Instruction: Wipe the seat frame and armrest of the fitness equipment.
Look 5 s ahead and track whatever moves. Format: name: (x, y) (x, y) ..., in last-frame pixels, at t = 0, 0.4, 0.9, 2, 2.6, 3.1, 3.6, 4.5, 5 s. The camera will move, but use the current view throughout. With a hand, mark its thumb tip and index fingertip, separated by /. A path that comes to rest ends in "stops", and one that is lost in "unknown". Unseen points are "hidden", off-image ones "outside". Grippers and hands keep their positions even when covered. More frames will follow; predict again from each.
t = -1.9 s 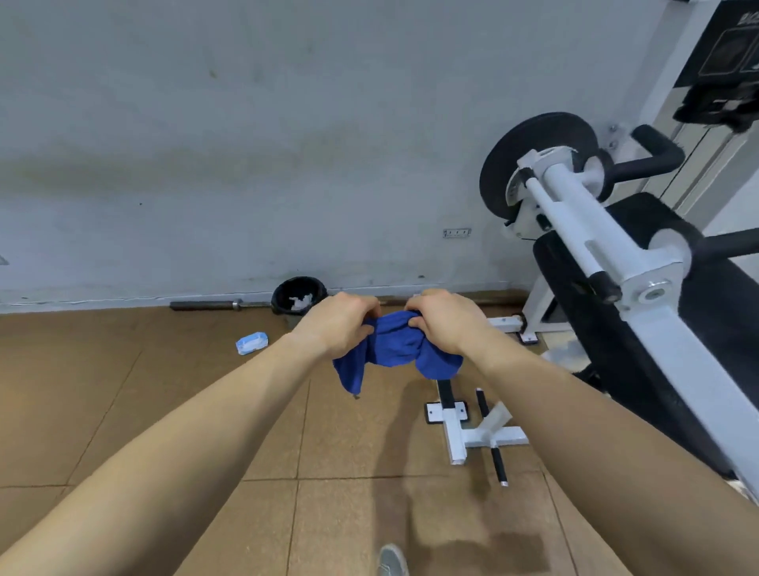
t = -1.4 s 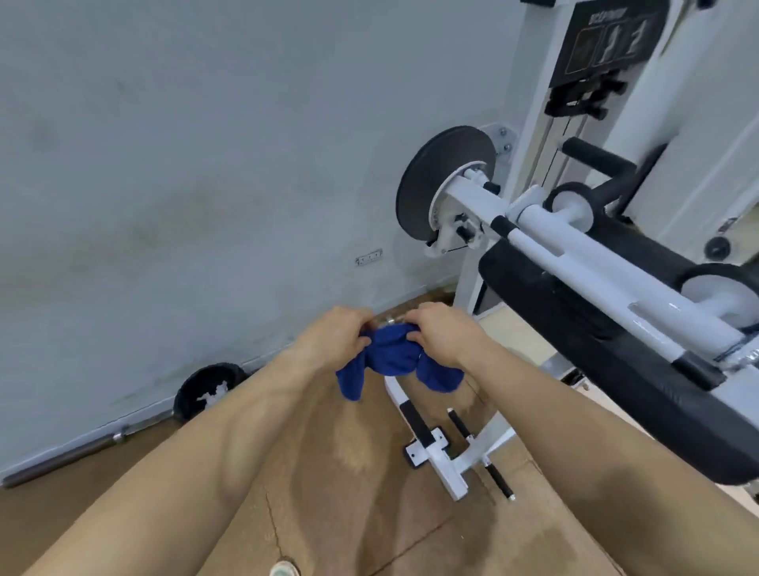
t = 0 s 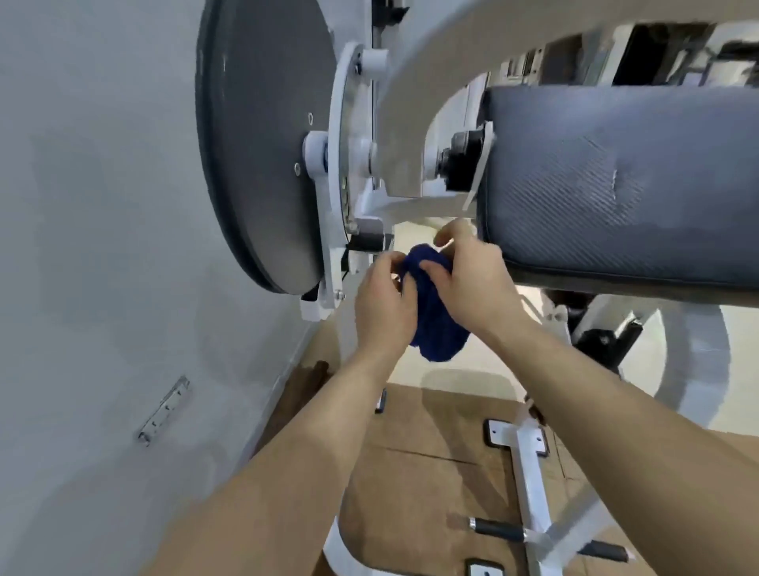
blue cleaning cloth: (432, 304) (413, 264) (402, 217) (405, 167) (387, 143) (429, 94) (597, 2) outside outside
left hand: (408, 271)/(411, 261) (406, 268)/(395, 261) (392, 211)/(395, 210) (398, 176)/(394, 153) (398, 183)/(386, 147) (418, 138)/(406, 92) (546, 48)/outside (699, 19)/outside outside
right hand: (427, 259)/(434, 248) (422, 220)/(431, 220) (412, 210)/(415, 202) (422, 198)/(418, 147) (414, 142)/(391, 118) (464, 83)/(447, 37) outside outside outside

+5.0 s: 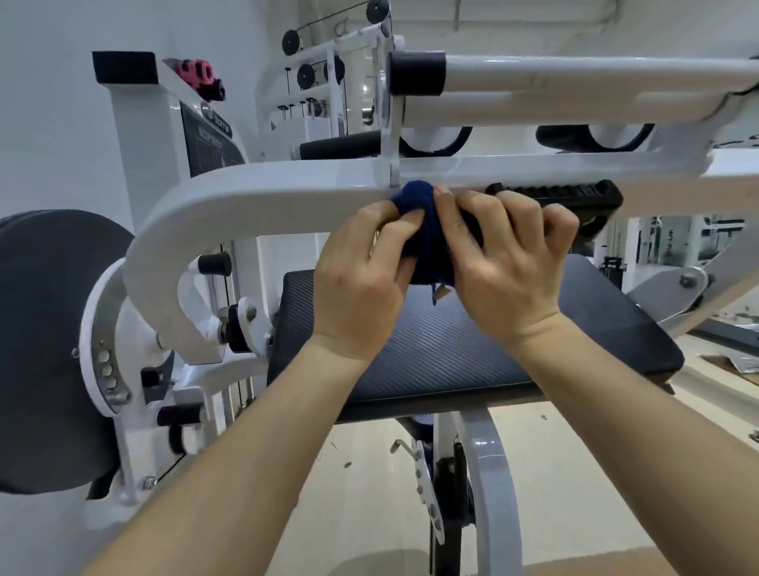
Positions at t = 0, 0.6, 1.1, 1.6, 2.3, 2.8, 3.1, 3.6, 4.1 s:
blue cleaning cloth: (427, 234) (477, 187) (525, 191) (495, 211) (659, 169) (674, 154) (660, 185) (666, 188) (691, 191)
left hand: (401, 238)/(405, 214) (455, 186)/(452, 148) (505, 187)/(500, 146) (463, 236)/(483, 156) (657, 184)/(658, 135) (641, 224)/(664, 171) (653, 198)/(652, 185) (657, 189)/(651, 180) (693, 184)/(665, 199)
right hand: (455, 207)/(455, 177) (518, 151)/(498, 131) (546, 170)/(534, 157) (516, 198)/(497, 150) (670, 204)/(681, 146) (724, 189)/(699, 147) (689, 196)/(675, 199) (677, 209)/(668, 195) (714, 195)/(714, 189)

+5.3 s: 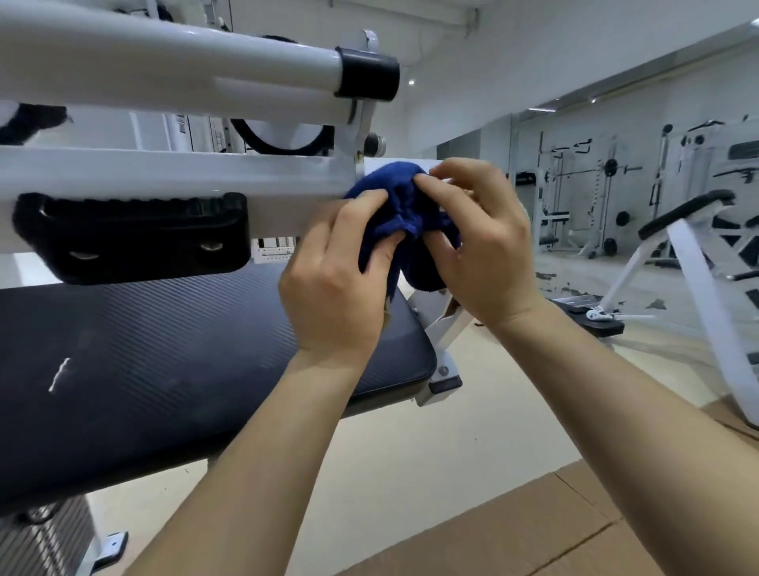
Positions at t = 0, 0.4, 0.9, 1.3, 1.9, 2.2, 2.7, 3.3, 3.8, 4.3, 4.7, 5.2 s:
blue cleaning cloth: (401, 214) (401, 206) (482, 210) (525, 228) (518, 274) (524, 275) (499, 297) (491, 316) (473, 330) (447, 356) (440, 359) (441, 361)
left hand: (386, 226)/(369, 192) (398, 222)/(385, 196) (475, 221)/(473, 195) (522, 232)/(518, 214) (513, 270)/(506, 263) (517, 267)/(503, 263) (495, 287)/(494, 285) (484, 307)/(479, 306) (463, 326)/(463, 325) (439, 349)/(438, 349) (433, 358)/(431, 351) (431, 359)/(429, 352)
right hand: (435, 206)/(427, 174) (432, 213)/(421, 183) (497, 214)/(496, 186) (533, 229)/(535, 208) (525, 273)/(526, 259) (529, 274)/(537, 254) (500, 288)/(507, 285) (491, 305)/(500, 301) (473, 321)/(485, 320) (448, 347)/(457, 346) (447, 353)/(450, 361) (450, 359)/(447, 359)

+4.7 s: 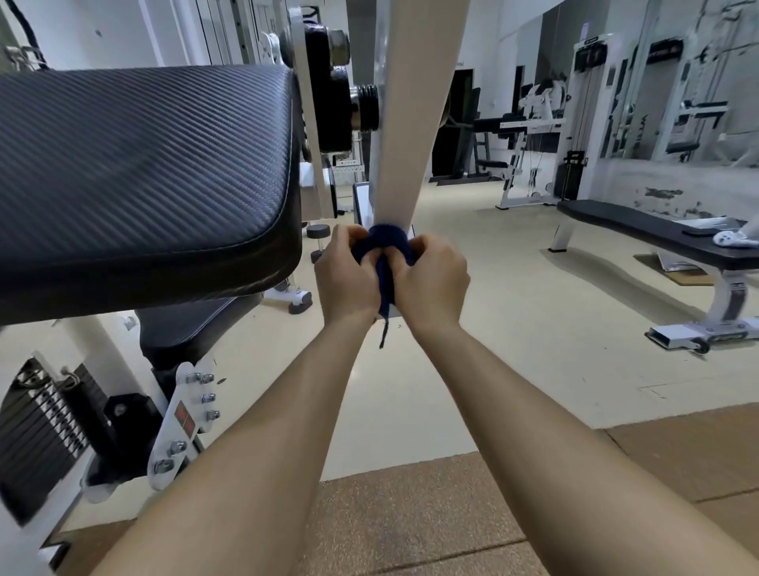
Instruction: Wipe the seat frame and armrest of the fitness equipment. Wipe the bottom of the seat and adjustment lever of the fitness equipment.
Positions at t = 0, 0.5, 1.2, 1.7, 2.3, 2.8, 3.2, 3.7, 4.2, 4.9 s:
blue cleaning cloth: (384, 252) (388, 255) (393, 285) (435, 333) outside outside outside outside (379, 39) (230, 76)
left hand: (372, 249)/(370, 238) (369, 250)/(368, 239) (371, 265)/(378, 256) (412, 329)/(411, 325) outside outside outside outside (363, 33)/(363, 37) (222, 72)/(217, 73)
right hand: (396, 243)/(403, 256) (403, 253)/(402, 254) (407, 276)/(404, 278) (467, 311)/(455, 290) outside outside outside outside (387, 30)/(382, 29) (229, 67)/(221, 69)

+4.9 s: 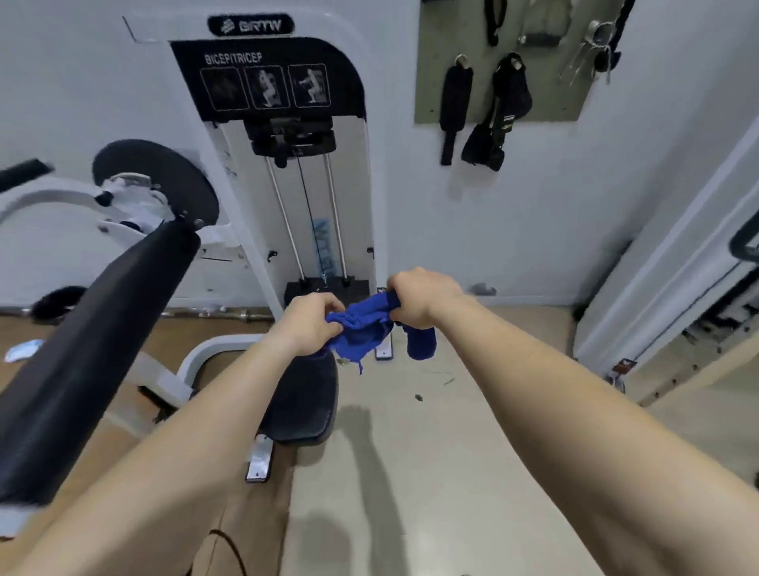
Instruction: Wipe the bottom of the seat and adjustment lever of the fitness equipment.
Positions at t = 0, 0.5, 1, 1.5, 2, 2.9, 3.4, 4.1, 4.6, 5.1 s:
blue cleaning cloth: (368, 327) (267, 309) (215, 334) (177, 359) (164, 377) (169, 379) (167, 377) (175, 359) (134, 356) (137, 360)
left hand: (338, 324)/(344, 316) (241, 319)/(240, 314) (199, 363)/(206, 355) (162, 378)/(153, 381) (160, 393)/(147, 391) (166, 385)/(161, 383) (163, 382)/(159, 379) (167, 363)/(159, 365) (135, 370)/(115, 364) (137, 369)/(111, 369)
right hand: (399, 310)/(400, 300) (280, 284)/(280, 275) (222, 315)/(217, 310) (188, 340)/(176, 337) (174, 364)/(166, 370) (167, 372)/(176, 374) (168, 374)/(170, 374) (170, 351)/(162, 346) (150, 348)/(130, 337) (149, 349)/(134, 341)

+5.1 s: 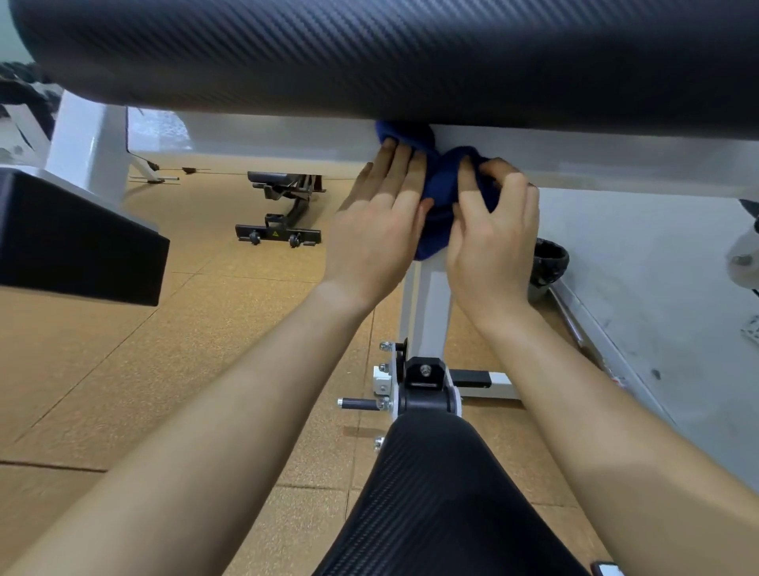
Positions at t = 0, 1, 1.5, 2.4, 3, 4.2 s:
blue cleaning cloth: (439, 190) (216, 151) (295, 163) (509, 173) (675, 177) outside
left hand: (418, 195)/(403, 153) (186, 169)/(165, 122) (267, 178)/(250, 128) (479, 184)/(476, 141) (597, 207)/(638, 152) outside
right hand: (472, 201)/(476, 158) (260, 211)/(221, 134) (327, 218)/(298, 137) (506, 215)/(533, 149) (652, 231)/(700, 160) outside

